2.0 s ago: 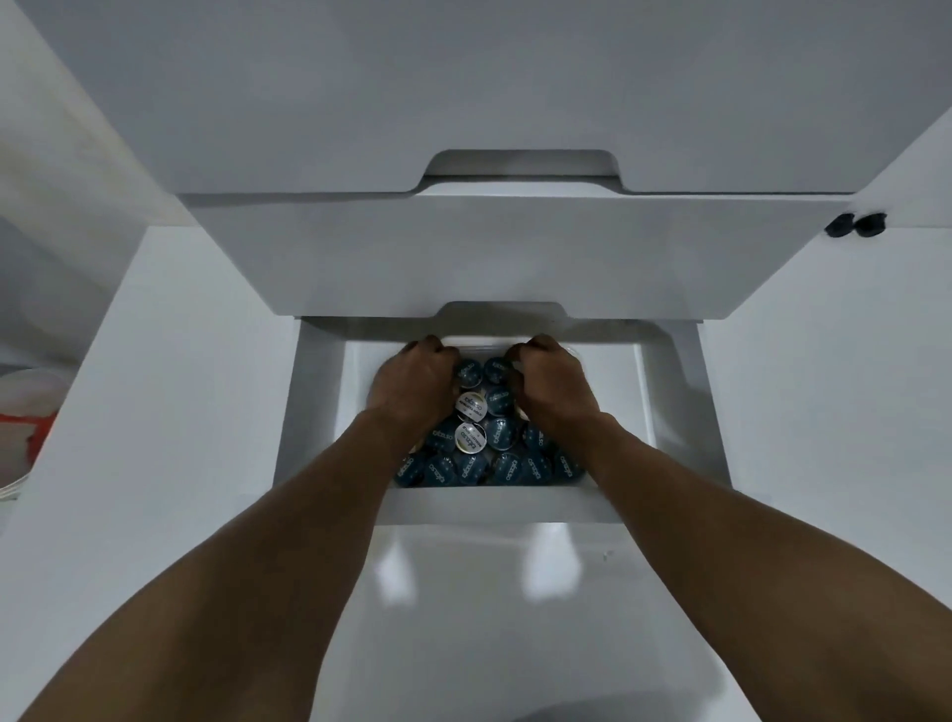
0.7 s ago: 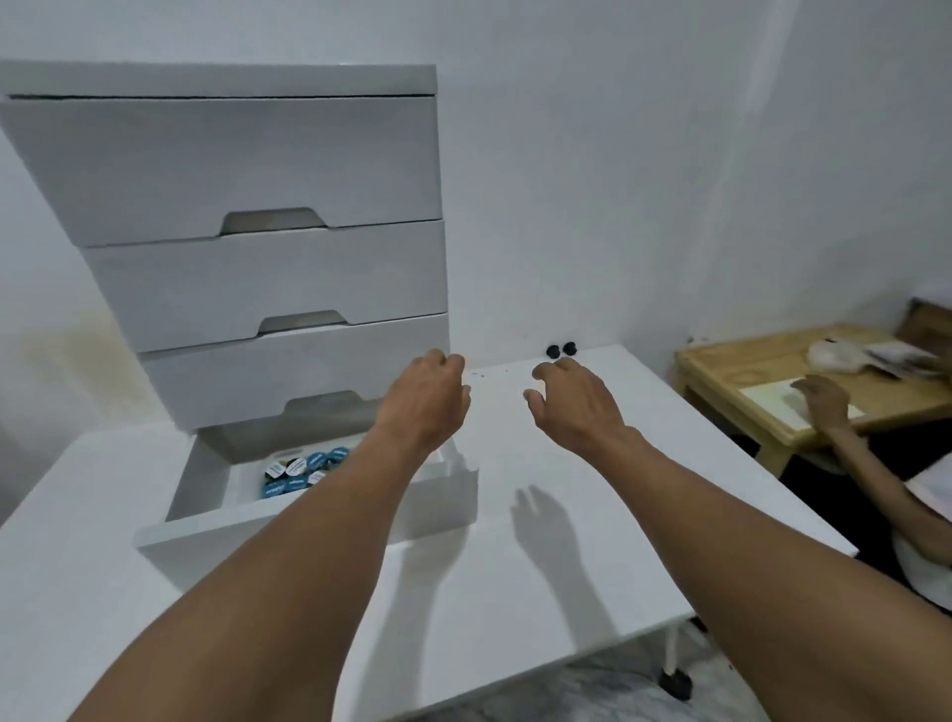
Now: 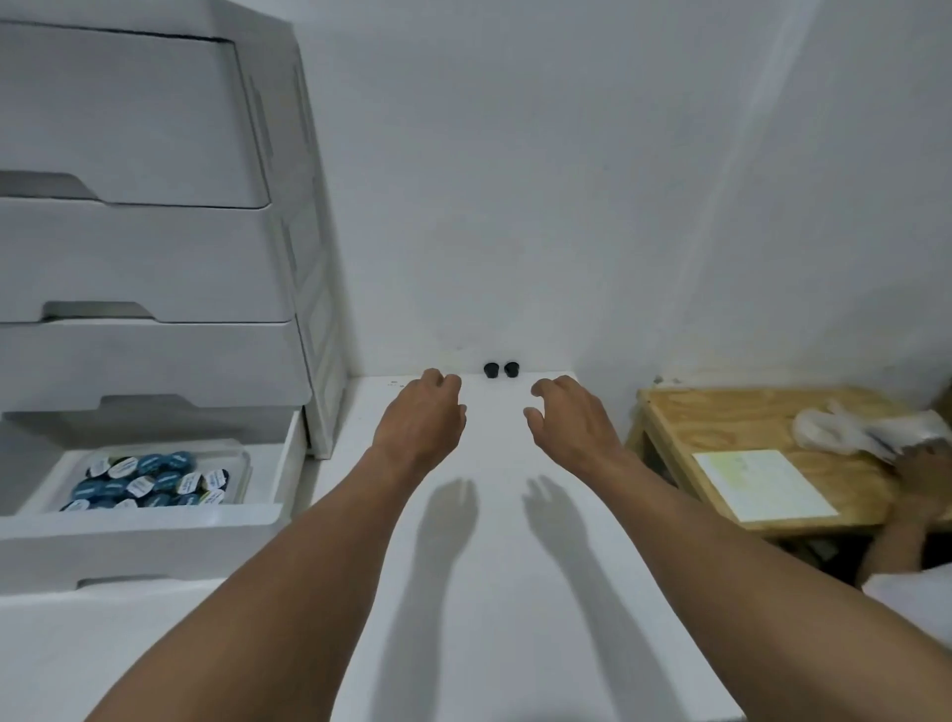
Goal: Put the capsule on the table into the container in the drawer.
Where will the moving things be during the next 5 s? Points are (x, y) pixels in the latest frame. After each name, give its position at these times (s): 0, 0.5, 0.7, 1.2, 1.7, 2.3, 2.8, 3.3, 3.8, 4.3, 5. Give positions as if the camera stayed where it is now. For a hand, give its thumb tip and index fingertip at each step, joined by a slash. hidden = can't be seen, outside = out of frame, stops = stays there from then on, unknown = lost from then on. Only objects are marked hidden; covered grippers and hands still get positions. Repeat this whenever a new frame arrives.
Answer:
black capsule with blue lid: (491, 369) (491, 369) (491, 369) (491, 369) (492, 367) (497, 368) (499, 363) (489, 365) (483, 357) (470, 357) (257, 466)
black capsule with blue lid: (512, 369) (512, 369) (512, 369) (512, 369) (509, 368) (512, 371) (519, 372) (524, 370) (526, 362) (525, 357) (328, 446)
left hand: (457, 401)/(445, 392) (488, 358)/(480, 354) (490, 353)/(482, 349) (489, 358)/(479, 362) (497, 363)/(486, 377) (501, 362)/(487, 375) (503, 361)/(492, 368) (497, 359)/(486, 363) (493, 358)/(485, 351) (486, 364)/(473, 347) (283, 484)/(255, 456)
right hand: (534, 405)/(538, 390) (538, 365)/(541, 360) (533, 364)/(538, 362) (517, 364)/(524, 362) (505, 367)/(505, 369) (512, 371)/(516, 378) (516, 370)/(520, 377) (522, 373)/(523, 362) (524, 370)/(525, 360) (516, 367)/(517, 346) (321, 471)/(316, 438)

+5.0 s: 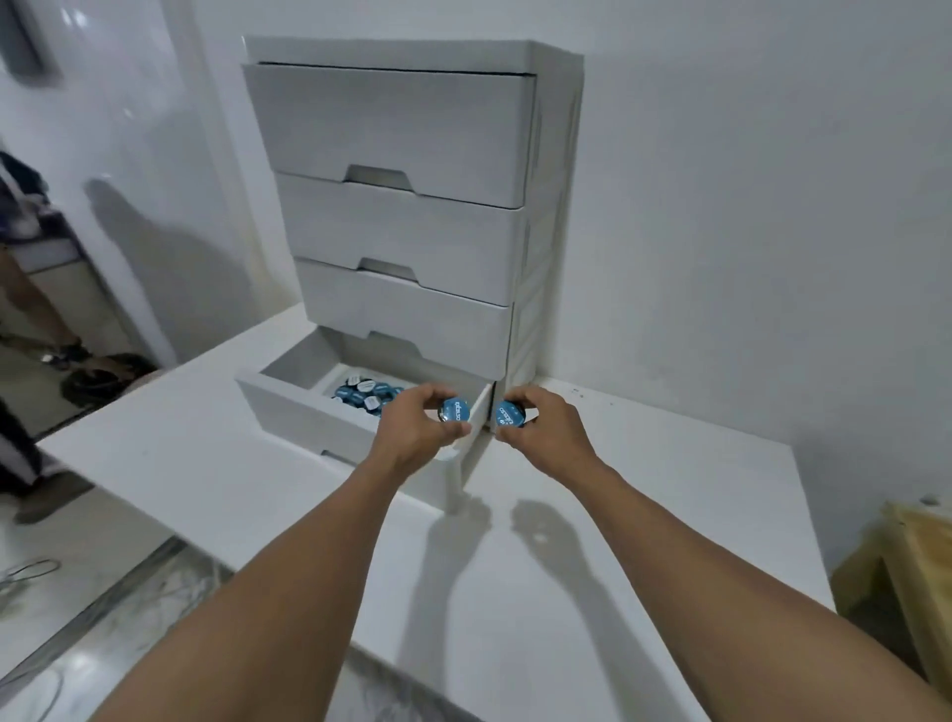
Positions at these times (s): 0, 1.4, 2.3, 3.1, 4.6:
black capsule with blue lid: (454, 409) (386, 378) (408, 391) (409, 397) (371, 381)
black capsule with blue lid: (509, 414) (417, 389) (426, 394) (423, 398) (385, 387)
left hand: (468, 429)/(455, 401) (386, 385)/(389, 375) (404, 397)/(414, 377) (404, 395)/(412, 389) (310, 397)/(318, 388)
right hand: (498, 432)/(502, 403) (411, 398)/(419, 384) (422, 400)/(431, 384) (420, 401)/(429, 394) (344, 415)/(362, 413)

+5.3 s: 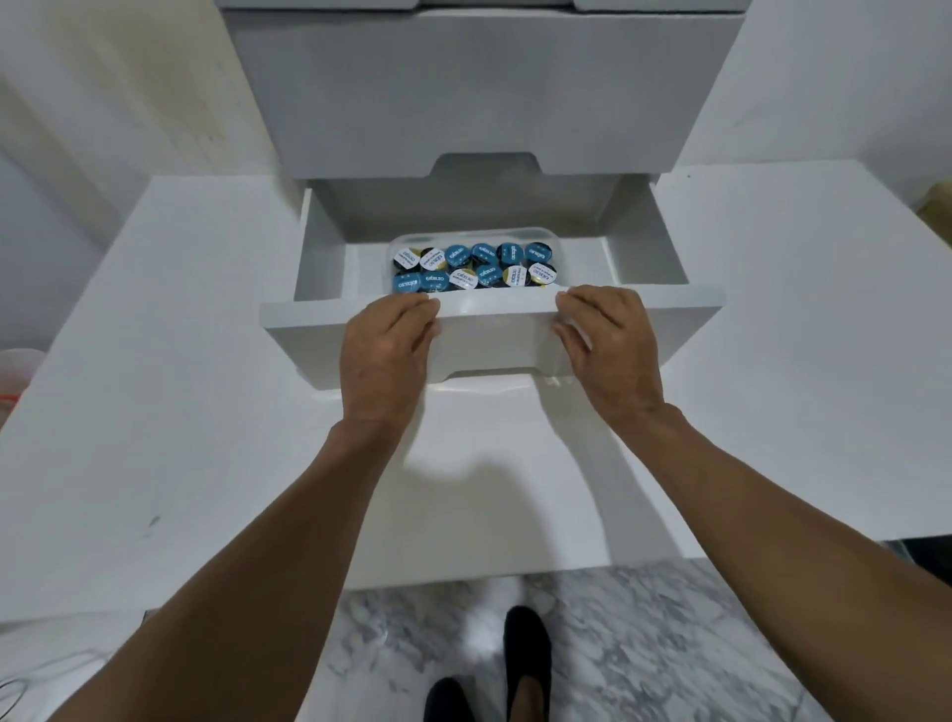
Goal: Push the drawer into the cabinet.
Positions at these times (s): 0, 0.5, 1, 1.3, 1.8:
white plastic drawer: (492, 304) (491, 270) (488, 232) (486, 225) (484, 217)
left hand: (434, 324)/(430, 306) (431, 274)/(428, 261) (427, 207)/(430, 196) (432, 210)/(416, 158) (439, 201)/(368, 107)
right hand: (564, 316)/(568, 297) (557, 271)/(565, 254) (552, 207)/(551, 194) (542, 206)/(565, 150) (527, 201)/(584, 116)

